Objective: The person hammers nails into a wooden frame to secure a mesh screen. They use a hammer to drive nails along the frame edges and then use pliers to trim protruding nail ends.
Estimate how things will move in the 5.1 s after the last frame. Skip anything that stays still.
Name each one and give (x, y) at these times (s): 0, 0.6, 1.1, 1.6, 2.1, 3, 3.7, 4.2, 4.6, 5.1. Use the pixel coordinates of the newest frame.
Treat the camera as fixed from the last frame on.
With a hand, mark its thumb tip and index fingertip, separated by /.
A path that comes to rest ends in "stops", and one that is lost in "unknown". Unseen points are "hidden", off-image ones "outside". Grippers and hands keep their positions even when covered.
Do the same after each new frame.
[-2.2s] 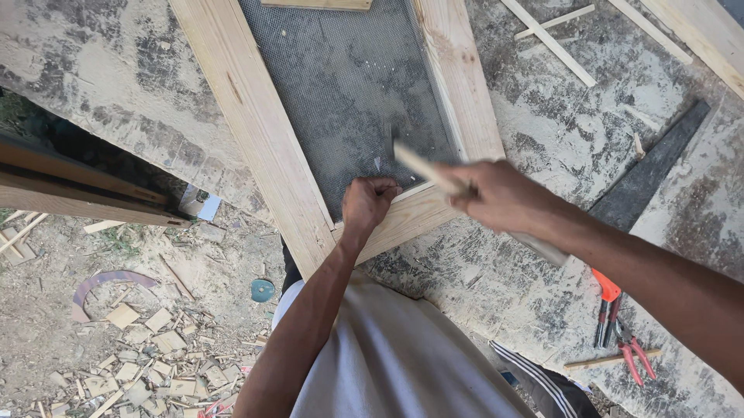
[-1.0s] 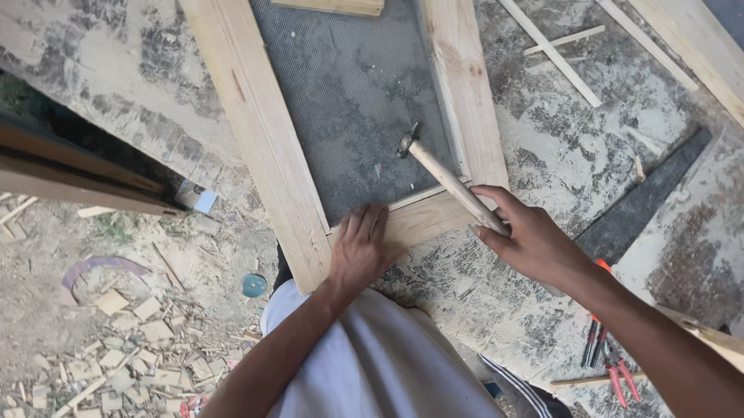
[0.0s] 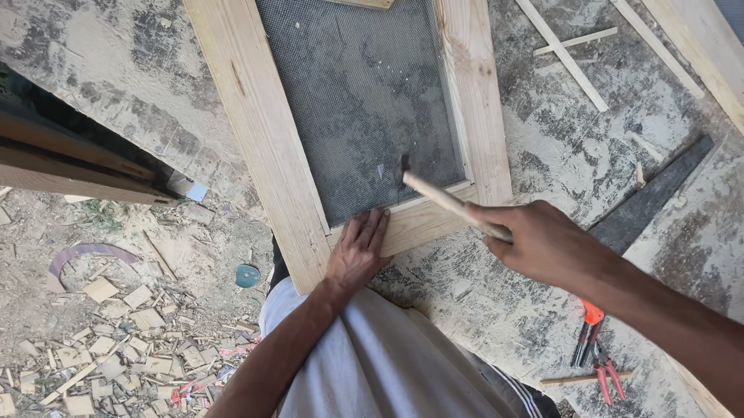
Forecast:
wooden-handled hammer: (465, 210) (475, 179) (465, 223) (468, 220) (482, 193) (463, 227) (464, 208) (460, 220) (467, 213) (457, 224)
left hand: (392, 261)/(384, 212) (388, 254)/(385, 214) (387, 255)/(386, 212) (390, 261)/(383, 212) (389, 257)/(385, 213) (419, 239)/(394, 199) (412, 232)/(397, 197) stops
right hand: (492, 249)/(472, 209) (500, 220)/(473, 170) (486, 257)/(460, 222) (485, 256)/(467, 210) (494, 237)/(487, 186) (482, 263)/(459, 220) (487, 241)/(461, 200) (487, 255)/(459, 219) (490, 246)/(466, 205) (482, 259)/(457, 223)

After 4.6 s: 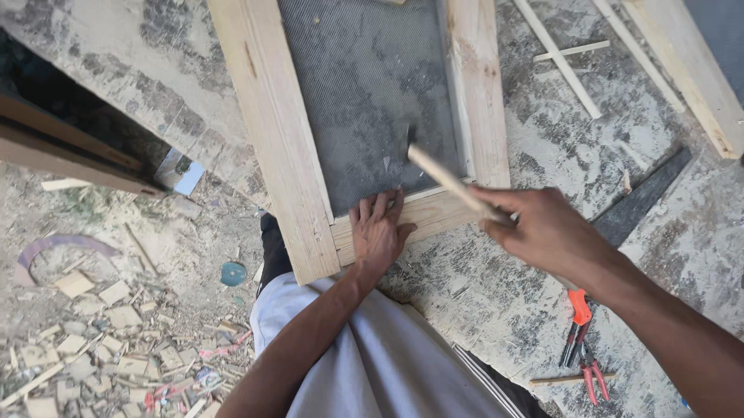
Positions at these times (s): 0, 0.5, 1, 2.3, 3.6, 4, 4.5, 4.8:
wooden-handled hammer: (477, 202) (466, 212) (476, 197) (469, 202) (477, 207) (481, 213) (494, 191) (480, 221)
left hand: (413, 227)/(400, 193) (415, 227)/(400, 192) (415, 227)/(402, 194) (391, 254)/(383, 200) stops
right hand: (499, 234)/(475, 195) (491, 245)/(466, 211) (502, 234)/(477, 189) (496, 231)/(472, 191) (502, 235)/(479, 199) (499, 239)/(477, 209) (513, 228)/(493, 183) (495, 250)/(475, 213)

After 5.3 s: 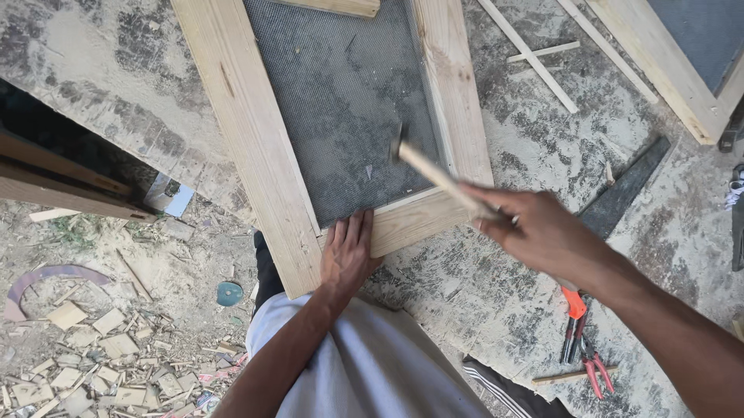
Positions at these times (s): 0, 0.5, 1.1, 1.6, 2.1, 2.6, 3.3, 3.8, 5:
wooden-handled hammer: (472, 201) (468, 180) (451, 229) (450, 229) (462, 197) (463, 187) (464, 219) (462, 198) (510, 197)
left hand: (377, 257)/(369, 213) (380, 257)/(369, 212) (378, 257)/(370, 213) (377, 259)/(370, 213) (382, 260)/(370, 212) (381, 259)/(370, 213) (379, 258)/(371, 214) (380, 259)/(371, 214) (293, 228)/(247, 208)
right hand: (490, 232)/(468, 191) (478, 214)/(468, 163) (470, 256)/(444, 219) (469, 253)/(445, 221) (476, 230)/(454, 186) (477, 219)/(452, 166) (465, 232)/(450, 205) (466, 214)/(449, 187) (496, 225)/(517, 204)

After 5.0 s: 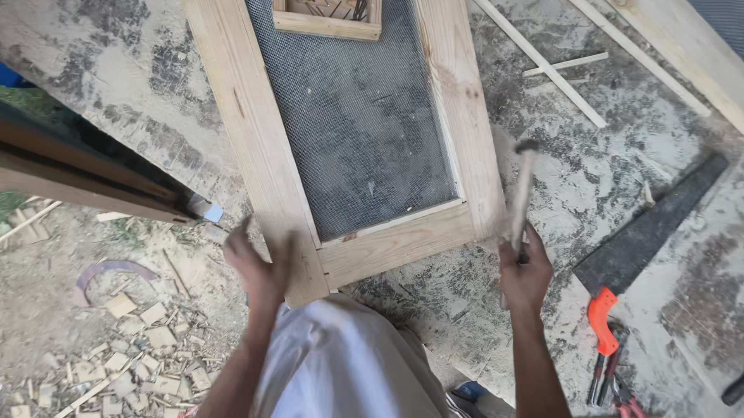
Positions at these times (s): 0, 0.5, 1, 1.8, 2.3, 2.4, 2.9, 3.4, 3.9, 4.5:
wooden frame with mesh screen: (346, 131) (339, 127) (320, 110) (314, 97) stops
left hand: (290, 237)/(247, 216) (281, 239)/(281, 256) (223, 207)/(218, 226) (322, 259)/(313, 215) (320, 264)/(314, 218) (322, 270)/(313, 217) (283, 226)/(276, 214) (309, 214)/(316, 209) outside outside
right hand: (499, 243)/(524, 222) (449, 247)/(479, 215) (364, 242)/(397, 200) (367, 222)/(401, 193) (455, 237)/(480, 213) (479, 249)/(504, 229) (502, 280)/(523, 263) (472, 218)/(494, 199) (447, 214)/(455, 191) (407, 181)/(413, 176)

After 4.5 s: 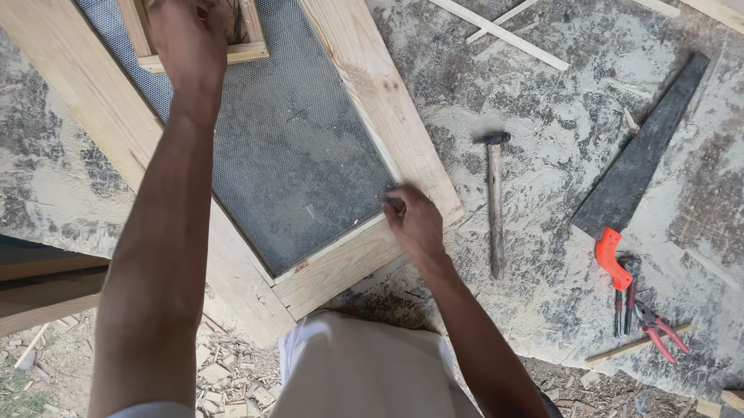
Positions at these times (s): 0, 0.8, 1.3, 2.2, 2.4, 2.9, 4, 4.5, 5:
pincers with dark red handles: (624, 298) (624, 298) (624, 298) (624, 298) (625, 290) (608, 294) (432, 270) (373, 243) (346, 220)
small metal nail: hidden (385, 215) (365, 221) (365, 227) (366, 226) (369, 225) hidden hidden hidden
left hand: (210, 11)/(214, 20) (379, 221)/(383, 217) (379, 219)/(382, 211) (377, 224)/(373, 216) (378, 223)/(373, 217) (377, 223)/(374, 216) (381, 234)/(379, 221) (373, 286)/(369, 266) (336, 238)/(320, 253)
right hand: (383, 204)/(388, 197) (387, 199)/(388, 195) (428, 207)/(441, 183) (604, 303)/(617, 301) (610, 310)/(620, 307) (592, 303)/(605, 307) (430, 302)/(420, 275) (384, 251)/(362, 244) (355, 247)/(347, 236)

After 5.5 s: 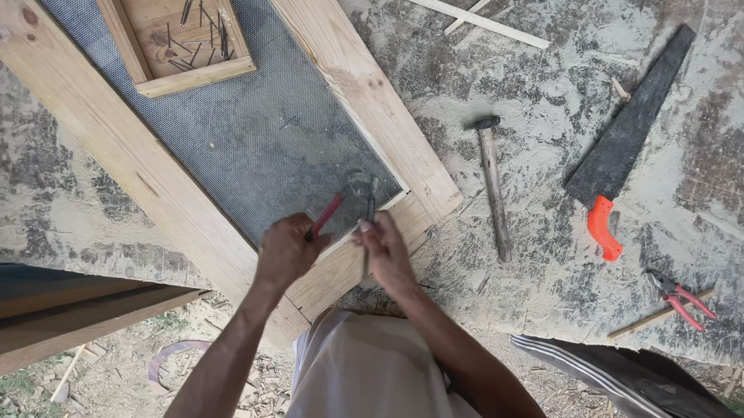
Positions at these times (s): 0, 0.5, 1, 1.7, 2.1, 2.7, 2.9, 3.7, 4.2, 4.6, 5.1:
pincers with dark red handles: (348, 209) (356, 239) (334, 212) (359, 193) (350, 189) (356, 181) (355, 181) (368, 182) (364, 187) (351, 191) (347, 193)
left hand: (329, 240)/(312, 248) (353, 265)/(359, 268) (325, 236)/(306, 250) (341, 203)/(320, 210) (337, 200)/(321, 213) (340, 183)/(317, 191) (336, 179)/(312, 186) (357, 188)/(342, 181) (347, 191)/(334, 178) (341, 193)/(314, 190) (336, 200)/(311, 202)
right hand: (365, 228)/(361, 226) (366, 247)/(362, 238) (351, 249)/(349, 221) (354, 195)/(351, 206) (344, 191)/(339, 193) (347, 181)/(344, 182) (344, 185)/(344, 184) (344, 206)/(342, 206) (405, 160)/(427, 139) stops

